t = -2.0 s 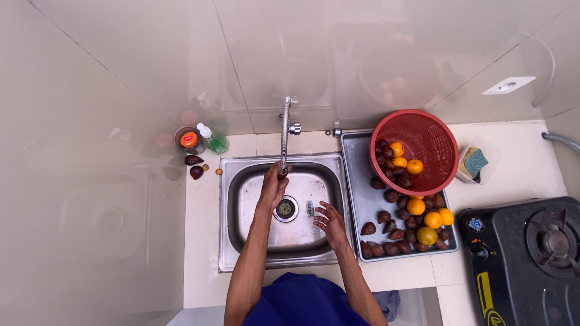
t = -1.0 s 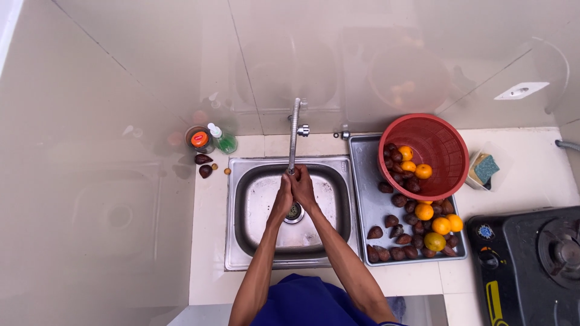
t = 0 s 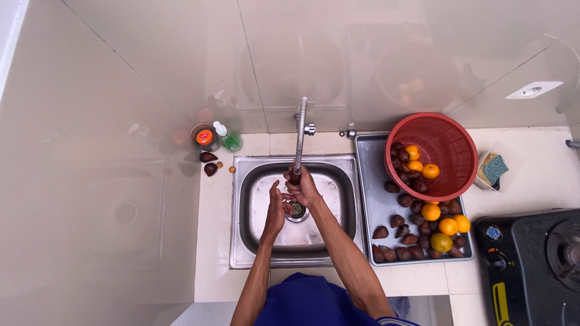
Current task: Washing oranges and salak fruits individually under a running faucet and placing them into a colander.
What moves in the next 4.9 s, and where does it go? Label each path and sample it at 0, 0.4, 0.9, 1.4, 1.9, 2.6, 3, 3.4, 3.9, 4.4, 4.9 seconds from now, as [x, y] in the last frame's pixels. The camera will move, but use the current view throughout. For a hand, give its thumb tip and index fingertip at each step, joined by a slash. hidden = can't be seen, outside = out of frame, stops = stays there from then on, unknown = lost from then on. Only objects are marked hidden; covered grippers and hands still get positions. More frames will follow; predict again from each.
left hand: [275, 191]/[278, 182] [275, 191]/[279, 184] [276, 193]/[278, 188] [278, 196]/[278, 191] stops
right hand: [295, 161]/[290, 167] [294, 163]/[287, 168] [288, 164]/[285, 158] [299, 157]/[292, 153] [297, 157]/[292, 157] [298, 162]/[293, 163] [292, 163]/[287, 157] [299, 165]/[290, 163] [301, 159]/[297, 169] [298, 160]/[294, 165] [298, 163]/[291, 160]

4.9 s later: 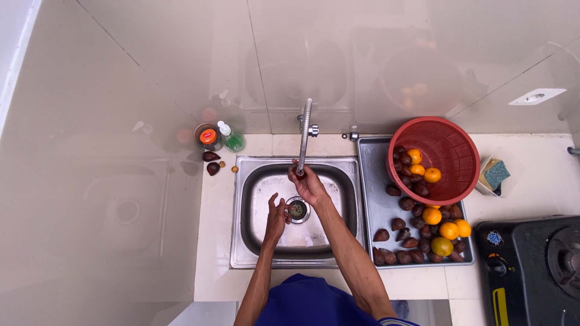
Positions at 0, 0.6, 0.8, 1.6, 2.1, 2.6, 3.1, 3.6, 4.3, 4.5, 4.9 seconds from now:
left hand: [281, 199]/[277, 195] [281, 199]/[277, 196] [281, 200]/[277, 196] [294, 179]/[296, 167] [296, 177]/[294, 172] [288, 166]/[296, 173] [284, 168]/[297, 186] [301, 171]/[296, 171] [292, 171]/[305, 186] [286, 175]/[301, 193] [273, 182]/[295, 197]
right hand: [299, 165]/[293, 161] [301, 161]/[295, 166] [300, 158]/[295, 165] [297, 173]/[295, 174] [294, 170]/[287, 177] [295, 169]/[291, 172] [296, 172]/[295, 171] [290, 179]/[293, 173] [297, 170]/[293, 170] [285, 175]/[288, 169] [291, 179]/[293, 177]

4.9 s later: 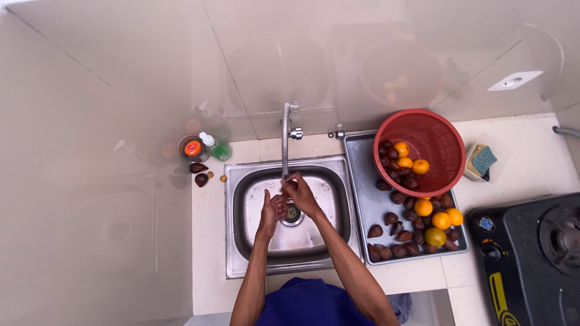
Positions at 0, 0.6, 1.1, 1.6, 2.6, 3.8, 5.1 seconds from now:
dark brown salak fruit: [290, 186] [389, 168] [405, 159] stops
dark brown salak fruit: [391, 218] [391, 218] [391, 218] [391, 218] [306, 179] [290, 179] [292, 183]
left hand: [265, 187]/[288, 200] [281, 219]/[293, 231] [274, 223]/[285, 232] [283, 226]/[291, 233] [272, 217]/[279, 221] [294, 185]/[286, 175] [289, 176]/[297, 178]
right hand: [282, 183]/[284, 180] [379, 171]/[388, 157] [403, 164]/[408, 152] [421, 198]/[419, 191] [308, 168]/[301, 172] [285, 175]/[287, 170] [296, 174]/[293, 170]

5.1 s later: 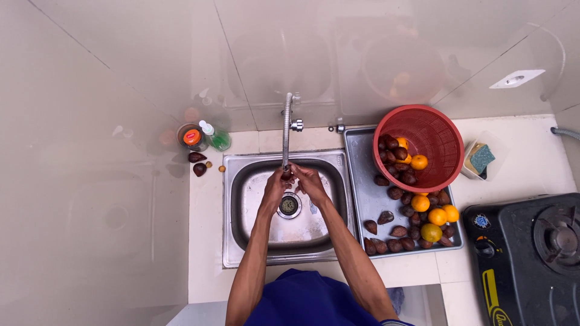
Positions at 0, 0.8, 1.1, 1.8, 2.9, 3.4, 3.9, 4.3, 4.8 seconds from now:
left hand: [283, 167]/[292, 170] [275, 155]/[282, 161] [287, 159]/[287, 160] [266, 160]/[275, 180] [268, 183]/[287, 197] [269, 185]/[287, 199] [271, 187]/[289, 200] [276, 187]/[293, 200] [276, 187]/[294, 201]
right hand: [291, 166]/[288, 161] [314, 190]/[308, 186] [317, 192]/[309, 188] [284, 162]/[277, 157] [279, 154]/[273, 160] [284, 160]/[275, 164] [280, 162]/[271, 163] [289, 147]/[283, 164] [282, 155]/[283, 166]

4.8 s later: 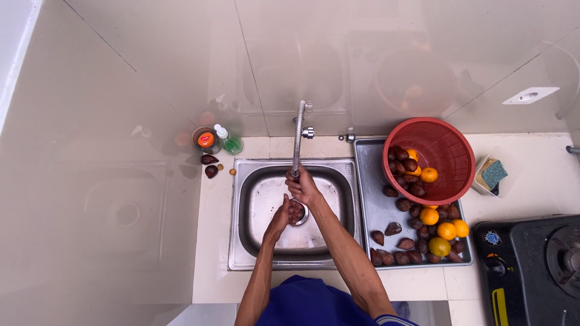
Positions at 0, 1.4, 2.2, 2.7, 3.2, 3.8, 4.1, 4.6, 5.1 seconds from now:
left hand: [285, 193]/[302, 208] [285, 170]/[289, 168] [285, 171]/[297, 181] [289, 177]/[296, 177] [296, 183]/[286, 175] [285, 176]/[295, 176] [277, 171]/[297, 187] [295, 184]/[289, 172] [276, 172]/[290, 176]
right hand: [292, 162]/[292, 172] [290, 175]/[290, 164] stops

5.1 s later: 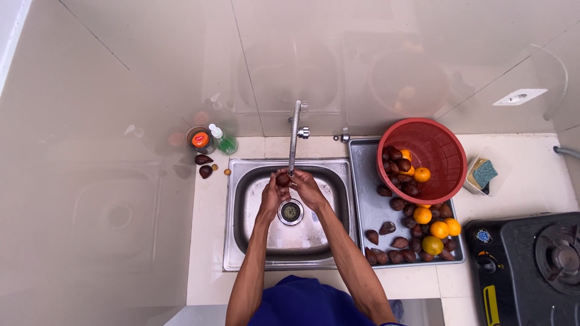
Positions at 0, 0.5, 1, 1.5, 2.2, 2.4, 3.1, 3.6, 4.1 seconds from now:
left hand: [272, 172]/[286, 176] [276, 170]/[294, 180] [291, 170]/[290, 169] [288, 166]/[289, 172] [293, 169]/[294, 165] [287, 164]/[297, 167] [297, 174]/[288, 165] [296, 172]/[287, 168] [286, 171]/[298, 175]
right hand: [285, 171]/[281, 171] [287, 171]/[284, 170] [302, 171]/[295, 163] [311, 176]/[301, 173] [311, 178]/[301, 175] [312, 179]/[302, 176] [312, 178]/[303, 175] [303, 177]/[301, 166] [298, 179]/[298, 167]

